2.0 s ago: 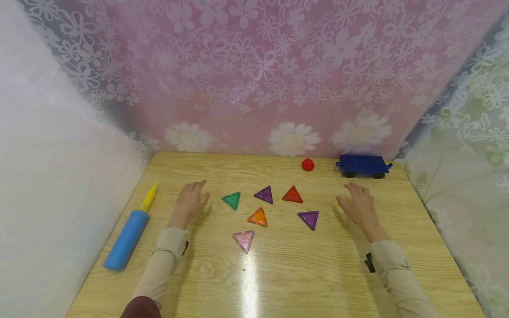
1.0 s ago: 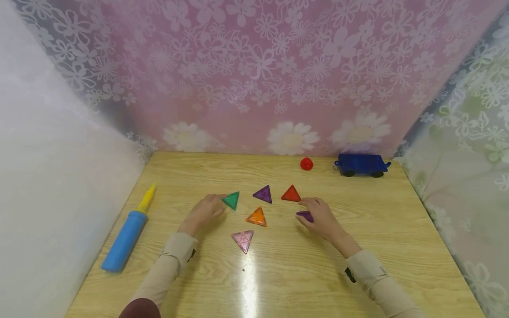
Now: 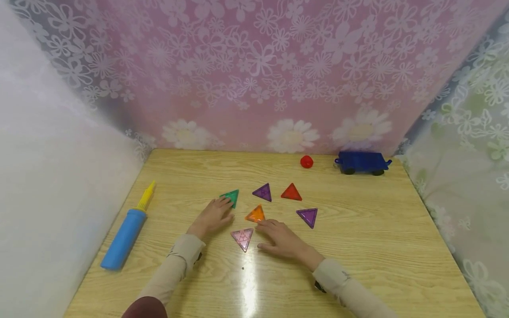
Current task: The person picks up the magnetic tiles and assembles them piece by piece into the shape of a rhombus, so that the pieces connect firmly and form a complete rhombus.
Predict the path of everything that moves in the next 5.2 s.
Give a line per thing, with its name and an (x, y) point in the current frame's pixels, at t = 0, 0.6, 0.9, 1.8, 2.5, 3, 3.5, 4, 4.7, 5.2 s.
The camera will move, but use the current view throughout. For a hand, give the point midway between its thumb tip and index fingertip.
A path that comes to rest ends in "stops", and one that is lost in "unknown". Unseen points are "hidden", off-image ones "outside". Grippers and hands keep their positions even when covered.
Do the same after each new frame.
green triangular magnetic tile: (231, 197) (230, 199) (230, 202) (229, 217) (232, 224) (232, 225) (232, 225) (236, 233) (246, 241) (246, 242)
pink triangular magnetic tile: (243, 238) (243, 238) (243, 238) (256, 240) (262, 241) (263, 242) (262, 241) stops
left hand: (239, 209) (237, 211) (236, 215) (234, 231) (237, 227) (237, 225) (240, 223) (245, 233) (253, 241) (254, 240)

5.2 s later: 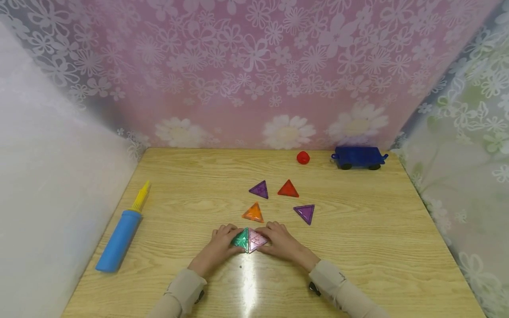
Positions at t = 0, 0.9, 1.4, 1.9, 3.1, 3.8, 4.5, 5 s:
right hand: (261, 239) (261, 239) (260, 239) (261, 240) (264, 230) (266, 214) stops

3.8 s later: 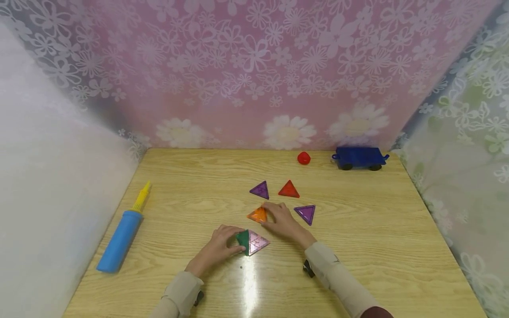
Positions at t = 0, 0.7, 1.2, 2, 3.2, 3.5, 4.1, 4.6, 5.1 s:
green triangular magnetic tile: (244, 240) (244, 241) (245, 239) (243, 235) (243, 229) (244, 228) stops
orange triangular magnetic tile: (259, 215) (262, 217) (264, 218) (265, 223) (259, 225) stops
left hand: (251, 239) (251, 240) (251, 236) (249, 233) (251, 226) (253, 225) stops
right hand: (266, 214) (267, 214) (270, 216) (273, 220) (266, 221) (264, 223) (261, 226) stops

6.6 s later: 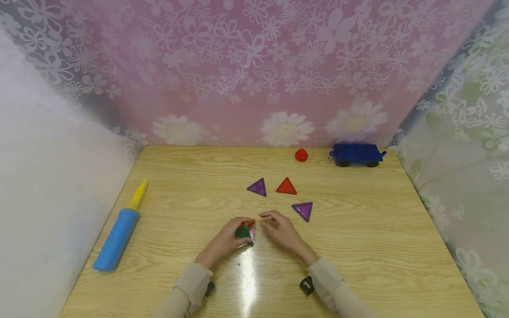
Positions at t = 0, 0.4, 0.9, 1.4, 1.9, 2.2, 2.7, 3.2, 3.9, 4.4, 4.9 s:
green triangular magnetic tile: (243, 232) (237, 231) (229, 226) (222, 223) stops
pink triangular magnetic tile: (252, 233) (246, 230) (238, 226) (231, 223) stops
orange triangular magnetic tile: (247, 224) (242, 222) (234, 217) (227, 214) stops
purple triangular magnetic tile: (304, 209) (304, 209) (304, 210) (303, 210) (302, 209) (296, 211) (278, 218) (267, 223) stops
left hand: (257, 229) (251, 227) (243, 223) (235, 219) stops
right hand: (266, 219) (279, 216) (297, 212) (308, 212) (308, 213) (302, 216) (286, 223) (274, 229) (281, 222) (287, 209) (288, 201)

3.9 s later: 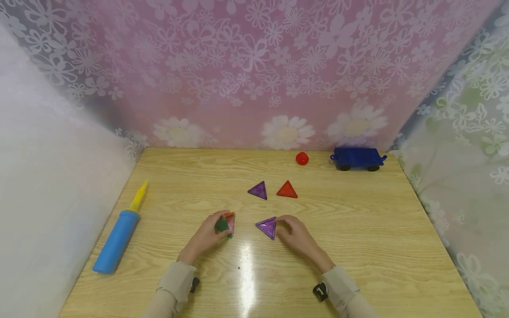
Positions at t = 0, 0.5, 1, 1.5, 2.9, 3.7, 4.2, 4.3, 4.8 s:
red triangular magnetic tile: (287, 191) (287, 191) (286, 189) (286, 190) (286, 208) (286, 215) stops
right hand: (282, 225) (288, 212) (289, 204) (289, 204) (296, 211) (295, 215) (287, 213) stops

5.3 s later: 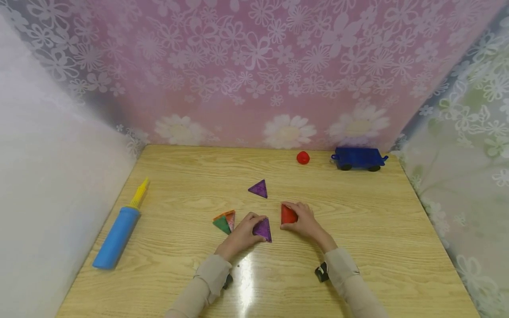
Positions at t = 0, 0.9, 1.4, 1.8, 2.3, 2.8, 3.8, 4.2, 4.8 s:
red triangular magnetic tile: (287, 215) (283, 224) (280, 225) (279, 226) (279, 226) (277, 229) (275, 230) stops
right hand: (286, 214) (282, 224) (278, 225) (277, 226) (279, 227) (277, 229) (275, 230) (275, 227) (270, 204)

